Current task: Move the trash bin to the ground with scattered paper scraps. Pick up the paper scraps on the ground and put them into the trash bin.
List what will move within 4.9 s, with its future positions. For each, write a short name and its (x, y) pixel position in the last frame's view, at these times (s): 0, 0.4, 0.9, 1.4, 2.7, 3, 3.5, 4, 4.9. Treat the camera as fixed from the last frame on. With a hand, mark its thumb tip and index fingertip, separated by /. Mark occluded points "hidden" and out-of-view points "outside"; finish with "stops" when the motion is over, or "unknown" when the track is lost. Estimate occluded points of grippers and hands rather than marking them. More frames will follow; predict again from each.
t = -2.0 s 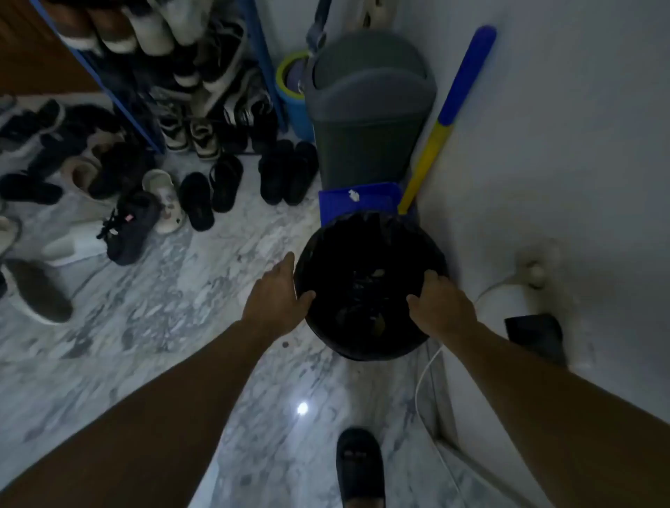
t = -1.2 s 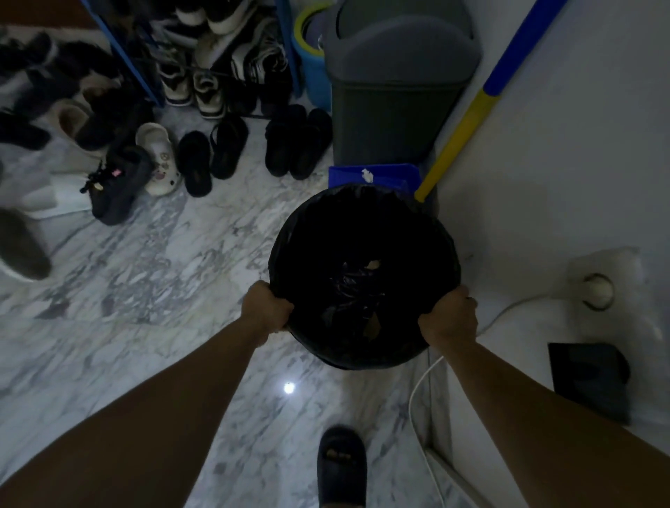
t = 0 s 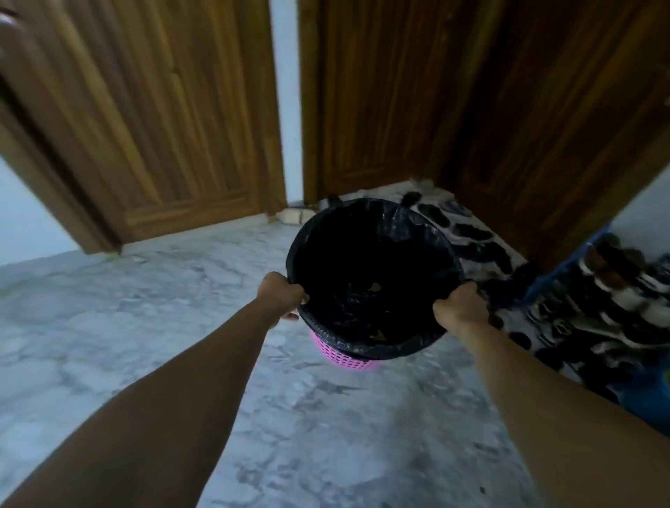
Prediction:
pink trash bin with black liner: (374, 281) (211, 258) (11, 308) outside outside outside outside outside outside
left hand: (304, 298)/(299, 296) (110, 292)/(101, 294) outside outside outside outside outside outside outside
right hand: (438, 304)/(464, 290) (259, 245)/(278, 230) (52, 244)/(70, 221) outside outside outside outside outside outside

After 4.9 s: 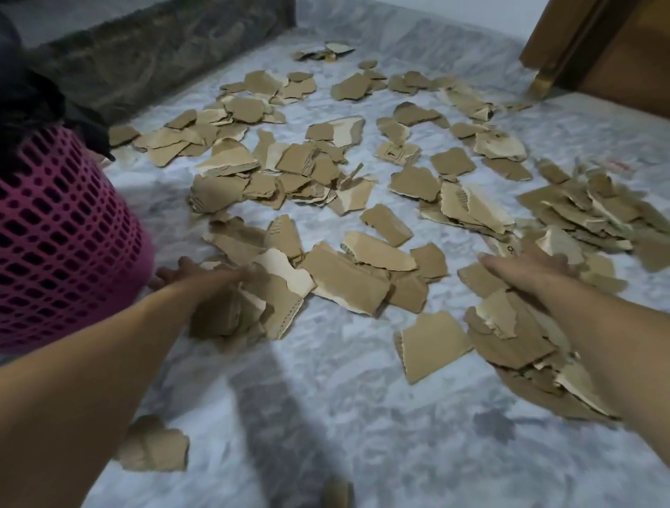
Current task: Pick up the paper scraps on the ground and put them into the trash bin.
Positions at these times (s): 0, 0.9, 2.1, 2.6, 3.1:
large bunch of cardboard scraps: (351, 288) (346, 302) outside outside outside
left hand: (256, 269)/(190, 265) (320, 280)/(299, 274) outside outside outside
right hand: (477, 256)/(529, 245) (369, 261)/(397, 259) outside outside outside

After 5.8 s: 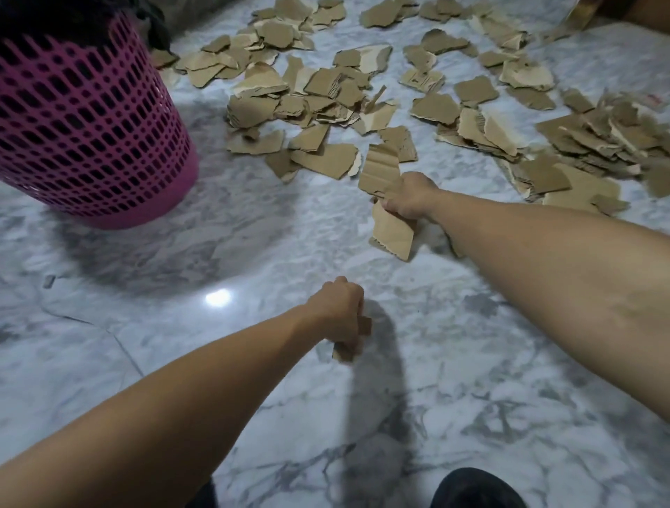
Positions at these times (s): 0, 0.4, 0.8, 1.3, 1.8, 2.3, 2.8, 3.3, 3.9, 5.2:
bunch of cardboard scraps: (387, 199) (383, 200) (376, 196) (325, 152) (304, 157) (307, 143) outside outside outside outside
bunch of cardboard scraps: (309, 92) (309, 92) (309, 92) (309, 92) (309, 92) (309, 92) (309, 92) (309, 92) (309, 92) (303, 77)
left hand: (353, 345)/(353, 318) (345, 316)/(354, 305) (315, 231)/(319, 230) (260, 138)/(255, 139) (279, 143)/(254, 126) (287, 152)/(278, 155) outside outside outside (267, 91)/(227, 105)
right hand: (383, 201)/(396, 196) (374, 201)/(390, 193) (370, 200)/(381, 189) (340, 156)/(355, 155) (307, 137)/(336, 146) (315, 135)/(343, 121) outside outside outside (362, 62)/(373, 66)

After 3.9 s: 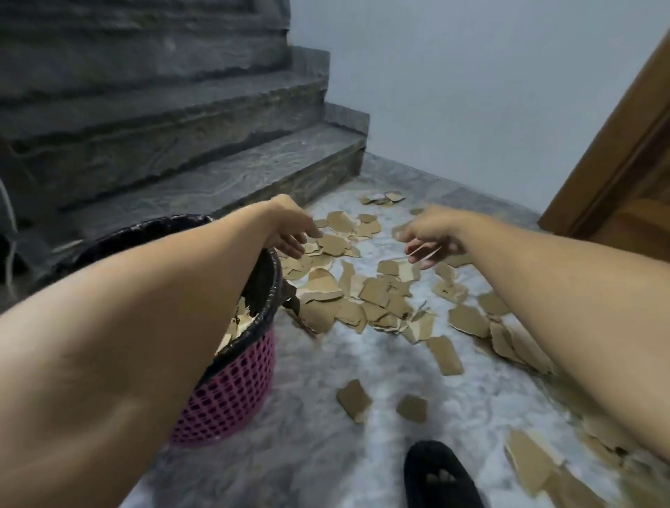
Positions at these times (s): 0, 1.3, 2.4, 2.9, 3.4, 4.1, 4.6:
pink trash bin with black liner: (225, 351) (225, 351) (225, 351) (225, 351) (225, 351) (148, 319) (150, 309)
bunch of cardboard scraps: (361, 295) (363, 291) (379, 243) (234, 168) (20, 362) stops
left hand: (321, 239)/(309, 237) (330, 296)/(293, 302) (348, 246)/(335, 241) (220, 171)/(210, 167) (118, 294)/(86, 304) (3, 331)/outside (108, 261)/(58, 264)
right hand: (398, 241)/(402, 245) (403, 274)/(409, 275) (388, 257)/(392, 248) (283, 187)/(303, 184) (204, 273)/(230, 262) (213, 281)/(227, 274) (234, 263)/(240, 263)

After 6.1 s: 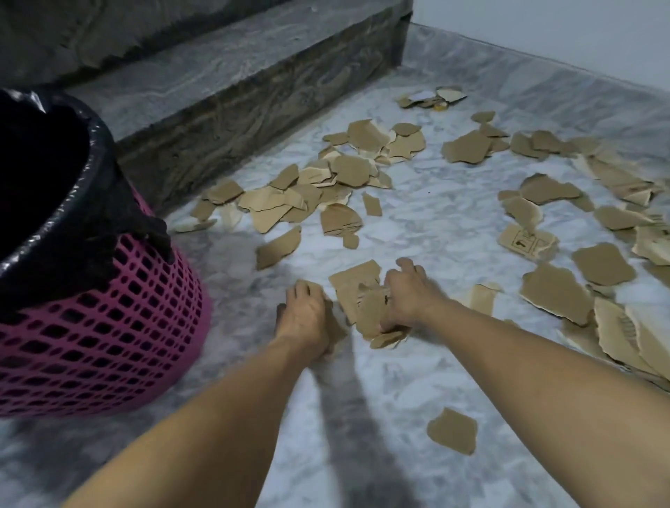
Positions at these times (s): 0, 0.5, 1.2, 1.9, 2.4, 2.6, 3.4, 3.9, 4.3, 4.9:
handful of cardboard scraps: (368, 304) (349, 281) (341, 238) (359, 216) (292, 98) (136, 0) (5, 212) hidden hidden hidden
small handful of cardboard scraps: (327, 319) (302, 271) (290, 243) (287, 235) (226, 101) (21, 41) hidden hidden hidden hidden
left hand: (327, 347)/(317, 298) (305, 296)/(286, 253) (291, 262)/(273, 227) (287, 240)/(277, 245) (235, 116)/(228, 123) (24, 46)/(17, 53) (22, 68)/(1, 84) (263, 147)/(237, 173) (255, 181)/(201, 199) (293, 201)/(263, 198)
right hand: (377, 331)/(389, 287) (359, 294)/(352, 258) (345, 250)/(339, 216) (357, 232)/(362, 198) (288, 115)/(302, 87) (111, 4)/(149, 1) (169, 75)/(186, 73) (371, 136)/(383, 140) (346, 142)/(361, 154) (303, 177)/(315, 167)

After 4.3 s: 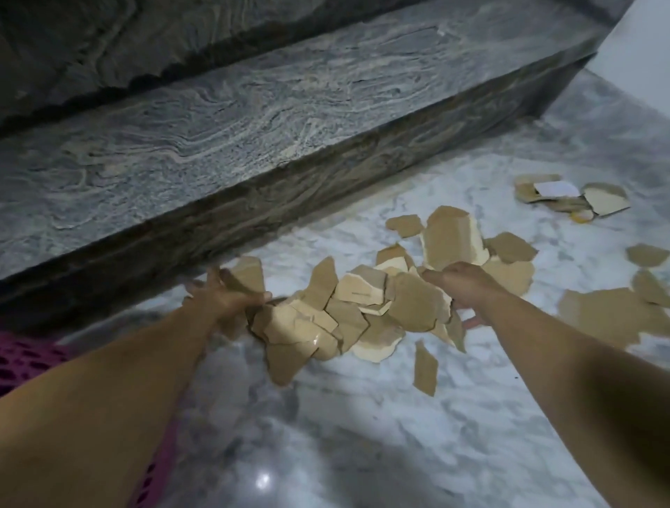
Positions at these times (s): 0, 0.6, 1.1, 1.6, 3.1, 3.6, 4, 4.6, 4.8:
bunch of cardboard scraps: (345, 306) (334, 321) (333, 309) (186, 219) outside outside hidden hidden hidden
small bunch of cardboard scraps: hidden hidden hidden hidden (375, 293) (375, 293) (375, 293) (373, 296) (375, 315)
left hand: (279, 292)/(217, 274) (319, 334)/(285, 308) (300, 321)/(274, 288) (77, 232)/(58, 160) outside (277, 311)/(250, 311) (258, 318)/(226, 321) (345, 279)/(309, 255) (352, 296)/(341, 259)
right hand: (419, 269)/(436, 280) (343, 307)/(367, 277) (361, 311)/(378, 267) (294, 220)/(295, 167) (40, 271)/(58, 261) (414, 298)/(413, 296) (427, 287)/(439, 284) (375, 274)/(377, 241) (399, 296)/(391, 288)

